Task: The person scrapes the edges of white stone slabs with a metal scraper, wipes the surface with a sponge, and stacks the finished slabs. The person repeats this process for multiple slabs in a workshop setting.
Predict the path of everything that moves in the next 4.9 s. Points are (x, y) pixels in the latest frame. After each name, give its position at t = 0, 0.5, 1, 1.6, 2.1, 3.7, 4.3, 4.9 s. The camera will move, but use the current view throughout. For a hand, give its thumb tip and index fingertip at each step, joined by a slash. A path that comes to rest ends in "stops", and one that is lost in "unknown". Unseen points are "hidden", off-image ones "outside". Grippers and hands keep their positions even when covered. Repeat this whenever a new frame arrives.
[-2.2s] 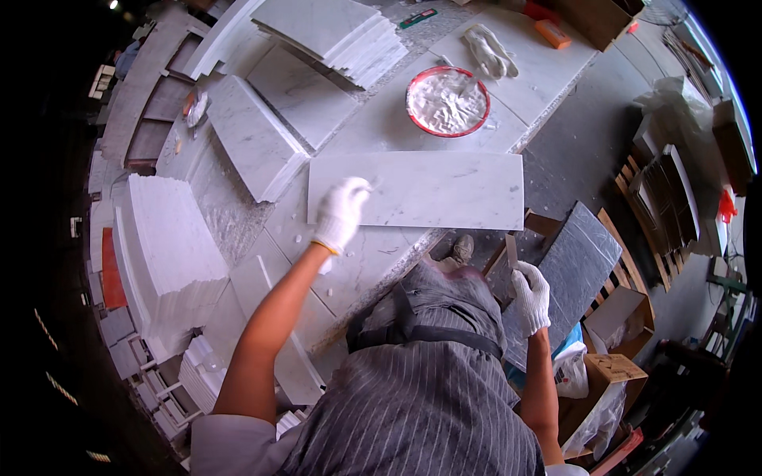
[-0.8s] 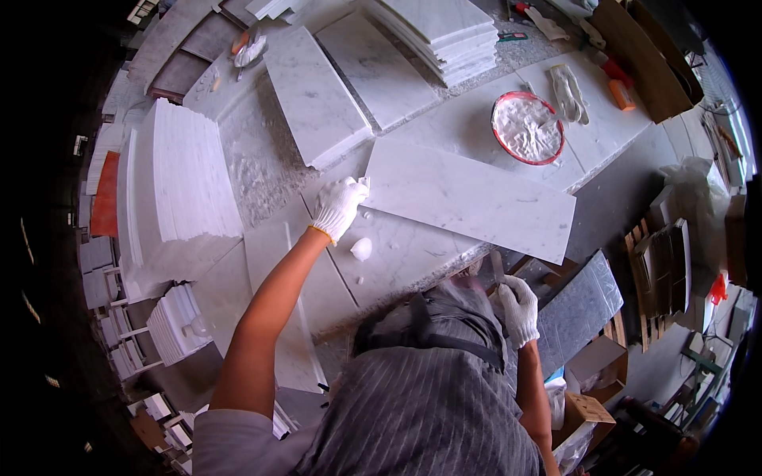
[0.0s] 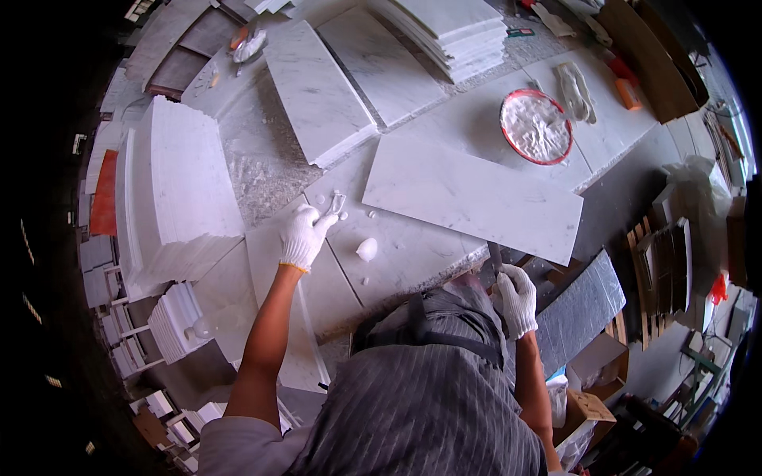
metal scraper: (495, 258) (531, 200) (543, 135) (556, 122) stops
clear plastic bottle: (217, 324) (217, 324) (217, 324) (217, 324) (191, 325) (428, 224) (387, 286) (346, 332)
white wiping glove with yellow cuff: (576, 93) (576, 93) (576, 93) (576, 93) (576, 93) (549, 180) (455, 168) (457, 162)
left hand: (331, 218)/(317, 226) (335, 263)/(325, 251) (321, 291)/(321, 296) (230, 317)/(221, 325) (195, 319)/(191, 314) (454, 244)/(404, 223) (426, 300)/(367, 278) (379, 330)/(323, 323)
right hand: (501, 276)/(498, 271) (542, 223)/(543, 209) (553, 142)/(551, 141) (458, 225)/(460, 207) (565, 204)/(568, 190) (561, 188)/(560, 152) (464, 192)/(449, 174) (465, 182)/(452, 178)

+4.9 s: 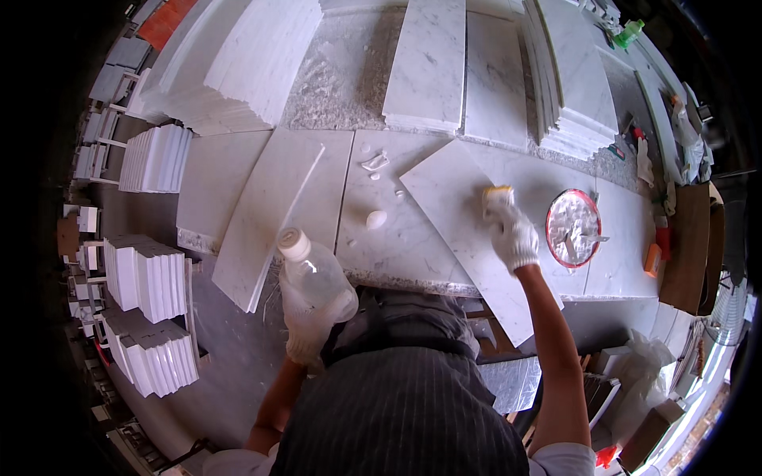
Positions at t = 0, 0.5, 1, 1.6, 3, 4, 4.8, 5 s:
clear plastic bottle: (317, 278) (298, 275) (286, 280) (297, 269) (337, 255) (440, 246) (423, 248) (406, 252)
white wiping glove with yellow cuff: (499, 207) (475, 226) (435, 167) (475, 239) (510, 302) (499, 293) (485, 222) (475, 253)
left hand: (347, 296)/(301, 257) (317, 288)/(279, 253) (312, 292)/(271, 262) (322, 283)/(288, 248) (358, 281)/(333, 228) (436, 276)/(417, 240) (427, 283)/(404, 233) (417, 286)/(391, 233)
right hand: (493, 227)/(486, 216) (478, 237)/(474, 232) (422, 185)/(428, 176) (480, 253)/(473, 244) (500, 315)/(504, 300) (490, 307)/(499, 289) (477, 239)/(481, 227) (473, 260)/(472, 248)

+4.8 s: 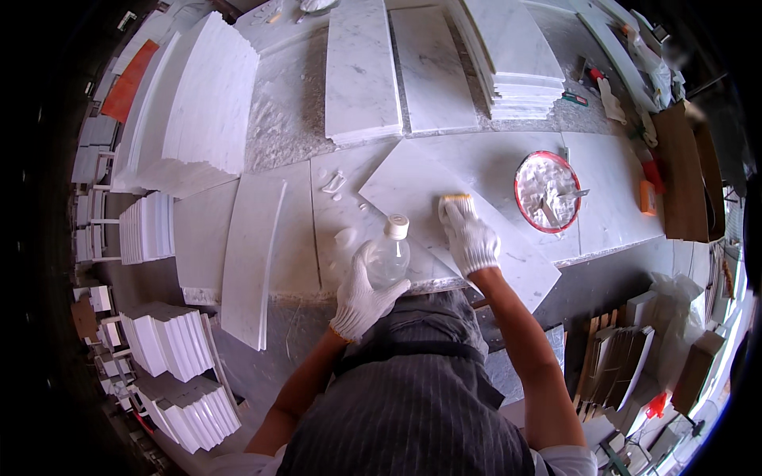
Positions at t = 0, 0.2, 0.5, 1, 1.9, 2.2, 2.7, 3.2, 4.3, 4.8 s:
clear plastic bottle: (388, 255) (372, 263) (374, 266) (304, 259) (189, 267) (186, 259) stops
white wiping glove with yellow cuff: (456, 211) (454, 244) (451, 214) (430, 224) (565, 319) (615, 254) (602, 201) stops
white marble slab: (461, 223) (461, 223) (461, 223) (461, 223) (461, 223) (461, 223) (461, 223) (466, 234) (474, 244) (485, 251)
left hand: (405, 286)/(371, 244) (395, 291)/(356, 248) (393, 295)/(355, 246) (331, 275)/(287, 244) (197, 249)/(192, 251) (194, 259)/(191, 267) (397, 270)/(393, 253) (401, 193)/(384, 175) (413, 200)/(399, 188) (438, 258)/(454, 266)
right hand: (449, 230)/(450, 217) (450, 252)/(446, 240) (448, 237)/(446, 228) (429, 242)/(420, 224) (568, 307)/(572, 301) (607, 248)/(628, 240) (572, 281)/(579, 273) (533, 301)/(529, 297) (550, 315)/(539, 307) (565, 327)/(557, 309)

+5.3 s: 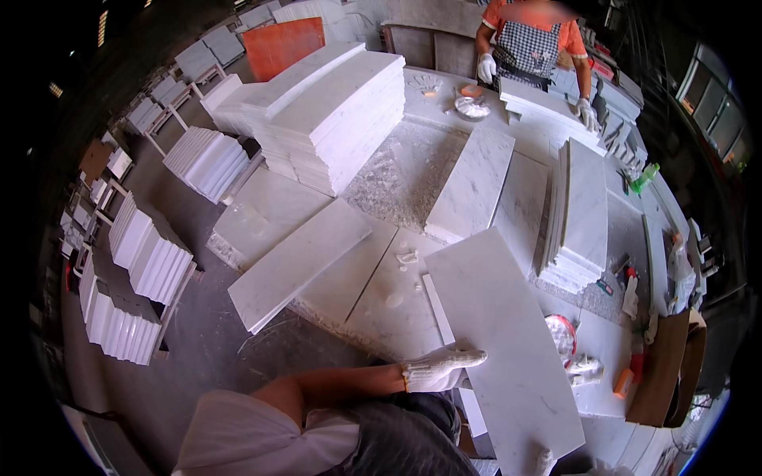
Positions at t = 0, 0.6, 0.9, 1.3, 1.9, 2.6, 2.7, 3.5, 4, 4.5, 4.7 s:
white marble slab: (506, 351) (468, 299) (403, 268) (348, 220) (314, 146) (328, 91) stops
left hand: (482, 348)/(483, 352) (415, 337)/(424, 329) (396, 319)/(400, 312) (258, 283)/(280, 271) (268, 205)/(278, 199) (295, 119)/(299, 118) (296, 120)/(300, 119) (300, 110)/(309, 113) (258, 106)/(261, 112) (268, 281)/(257, 271) (244, 298)/(233, 299)
right hand: (550, 431)/(546, 416) (615, 386)/(590, 334) (470, 302)/(449, 279) (431, 186)/(424, 173) (328, 126)/(328, 126) (344, 83)/(340, 83) (344, 83)/(340, 84) (423, 230)/(419, 243) (412, 314)/(399, 317) (366, 333)/(359, 339) (358, 337)/(351, 343)

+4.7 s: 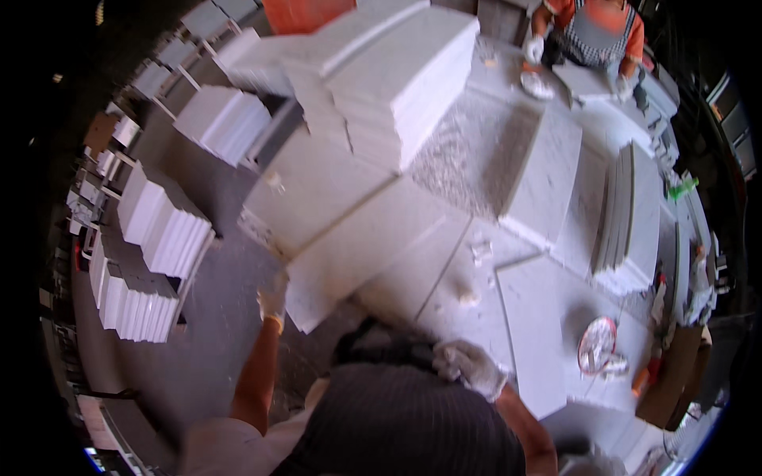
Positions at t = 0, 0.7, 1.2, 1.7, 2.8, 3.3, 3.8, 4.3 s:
white marble slab: (362, 250) (368, 252) (378, 259) (392, 250) (412, 258) (443, 205) (432, 104) (430, 61)
white marble slab: hidden (437, 258) (437, 258) (437, 258) (400, 262) (446, 215) (416, 99) (413, 53)
left hand: (293, 280)/(278, 280) (292, 292)/(310, 286) (292, 302)/(315, 298) (317, 262)/(317, 259) (357, 295)/(357, 285) (371, 261)/(373, 249) (360, 104)/(363, 116) (379, 53)/(383, 67)
right hand: (453, 348)/(440, 351) (399, 291)/(387, 295) (400, 263)/(379, 260) (400, 266)/(381, 259) (417, 266)/(411, 260) (464, 223)/(466, 209) (446, 83)/(446, 90) (440, 38)/(438, 42)

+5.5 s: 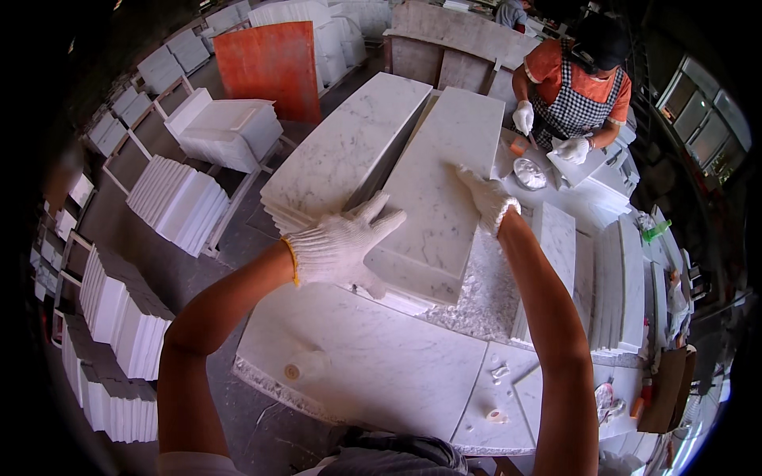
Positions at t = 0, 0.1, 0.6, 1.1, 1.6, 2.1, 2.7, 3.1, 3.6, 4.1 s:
left hand: (378, 292)/(391, 213) (374, 289)/(392, 213) (373, 276)/(385, 213) (385, 292)/(402, 222) (399, 297)/(424, 245) (409, 300)/(423, 260) (412, 293)/(431, 252) (408, 295)/(419, 255) (407, 304)/(415, 253) (374, 239)/(362, 198)
right hand: (461, 165)/(455, 176) (459, 169)/(462, 189) (471, 222)/(495, 197) (415, 297)/(457, 250) (496, 186)/(502, 175) (489, 118)/(510, 106) (484, 107)/(486, 110) (463, 104)/(468, 111) (470, 157)/(494, 144) (447, 271)/(468, 247)

